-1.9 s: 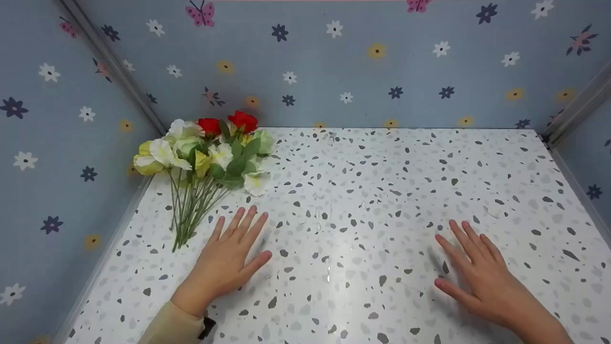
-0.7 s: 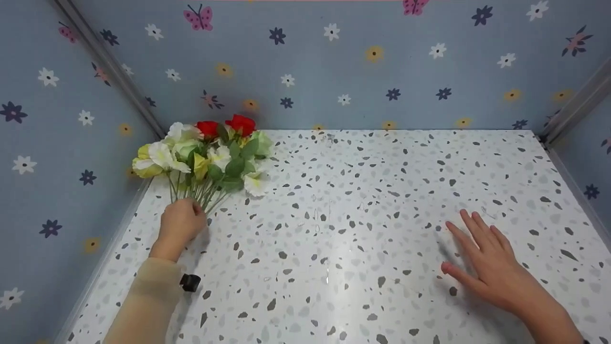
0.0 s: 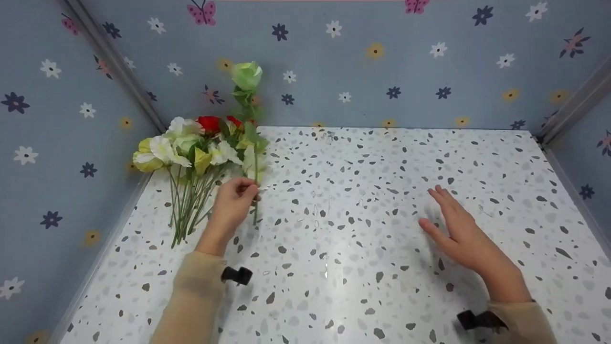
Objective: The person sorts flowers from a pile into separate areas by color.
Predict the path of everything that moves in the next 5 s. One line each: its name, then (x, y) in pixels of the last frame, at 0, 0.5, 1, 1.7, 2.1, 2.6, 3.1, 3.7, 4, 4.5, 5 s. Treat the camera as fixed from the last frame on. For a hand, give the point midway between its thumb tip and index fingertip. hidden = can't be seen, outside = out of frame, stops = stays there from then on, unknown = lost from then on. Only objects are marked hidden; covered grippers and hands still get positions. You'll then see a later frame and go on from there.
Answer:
pale green rose with leaves: (252, 126) (343, 145) (372, 155) (383, 142) (413, 135) (507, 155) (545, 174) (532, 181) stops
left hand: (251, 182) (335, 198) (357, 211) (361, 219) (311, 196) (212, 192) (198, 201) (198, 209) (200, 208) (201, 203) (202, 193)
right hand: (416, 202) (354, 193) (356, 194) (362, 190) (405, 183) (498, 197) (541, 210) (546, 219) (550, 222) (549, 222) (556, 221)

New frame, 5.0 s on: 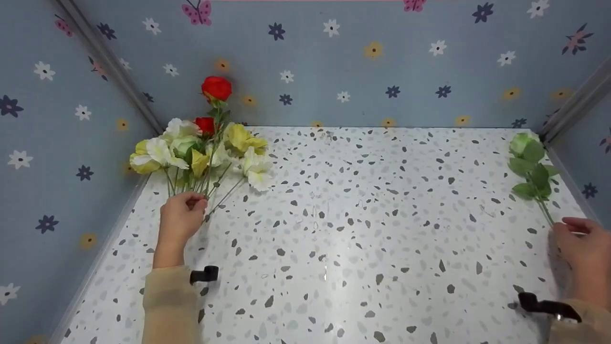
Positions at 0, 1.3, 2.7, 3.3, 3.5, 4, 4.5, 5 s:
red rose: (216, 139) (293, 129) (382, 148) (389, 146) (407, 133) (468, 150) (481, 172) (479, 175)
left hand: (199, 196) (306, 205) (361, 247) (341, 228) (301, 199) (207, 192) (206, 204) (205, 207)
right hand: (558, 221) (397, 203) (361, 215) (374, 206) (399, 194) (459, 196) (477, 209) (481, 213)

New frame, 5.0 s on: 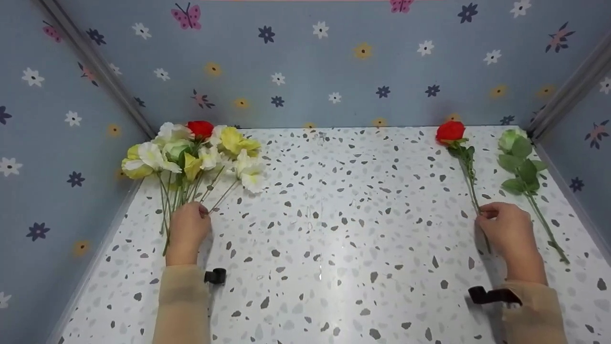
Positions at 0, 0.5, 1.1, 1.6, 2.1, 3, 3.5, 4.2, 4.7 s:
white iris flower: (239, 179) (239, 176) (236, 164) (228, 134) (287, 136) (368, 182) (378, 178) (376, 158) (398, 153)
left hand: (199, 210) (202, 210) (202, 199) (218, 183) (279, 189) (351, 238) (351, 242) (323, 218) (233, 189)
right hand: (472, 209) (474, 217) (474, 217) (466, 200) (405, 192) (350, 218) (356, 213) (362, 202) (390, 186)

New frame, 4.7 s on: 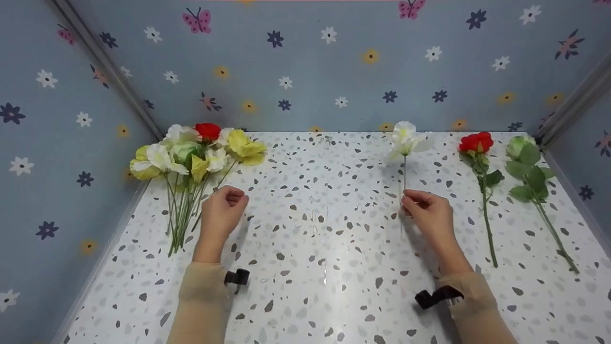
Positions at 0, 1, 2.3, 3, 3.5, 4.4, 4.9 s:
white iris flower: (405, 158) (401, 168) (406, 171) stops
yellow iris flower: (236, 161) (236, 161) (239, 153) (241, 118) (321, 135) (379, 150) (367, 145)
left hand: (240, 192) (200, 204) (204, 201) (258, 189) (314, 211) (345, 237) (339, 231)
right hand: (396, 191) (395, 196) (404, 195) (394, 183) (363, 192) (357, 194) (348, 200)

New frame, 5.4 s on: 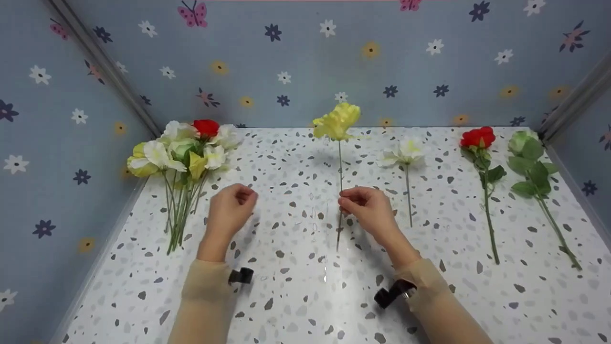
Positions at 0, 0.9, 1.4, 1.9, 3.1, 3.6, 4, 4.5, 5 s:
yellow iris flower: (340, 153) (318, 162) (311, 162) stops
red rose: (202, 140) (202, 140) (202, 140) (202, 140) (202, 119) (310, 125) (366, 149) (374, 148) (378, 141)
left hand: (248, 191) (177, 209) (174, 214) (174, 213) (208, 181) (304, 198) (342, 223) (350, 231) (343, 223)
right hand: (333, 194) (312, 192) (303, 192) (308, 181) (370, 193) (352, 195) (346, 200) (353, 196) (365, 190)

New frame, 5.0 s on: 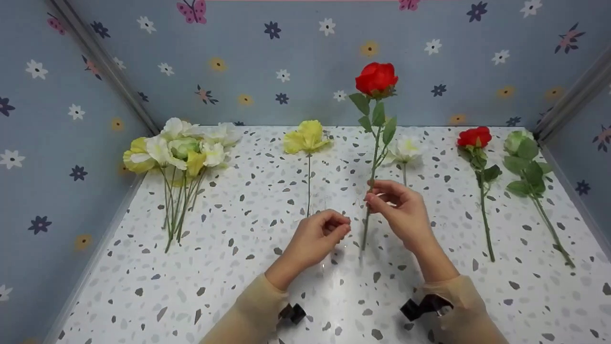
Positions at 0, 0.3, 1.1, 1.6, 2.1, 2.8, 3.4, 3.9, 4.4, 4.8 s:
red rose: (377, 139) (424, 131) (470, 174) (461, 177) (454, 177) stops
pale green flower with bare stem: (183, 152) (183, 152) (183, 152) (183, 152) (184, 153) (192, 119) (314, 129) (363, 157) (382, 148) (366, 143)
left hand: (341, 220) (300, 198) (176, 194) (171, 201) (171, 213) (193, 179) (309, 198) (344, 224) (349, 239) (348, 239)
right hand: (363, 187) (423, 173) (476, 197) (465, 204) (456, 201) (450, 180) (367, 191) (343, 207) (355, 196) (348, 199)

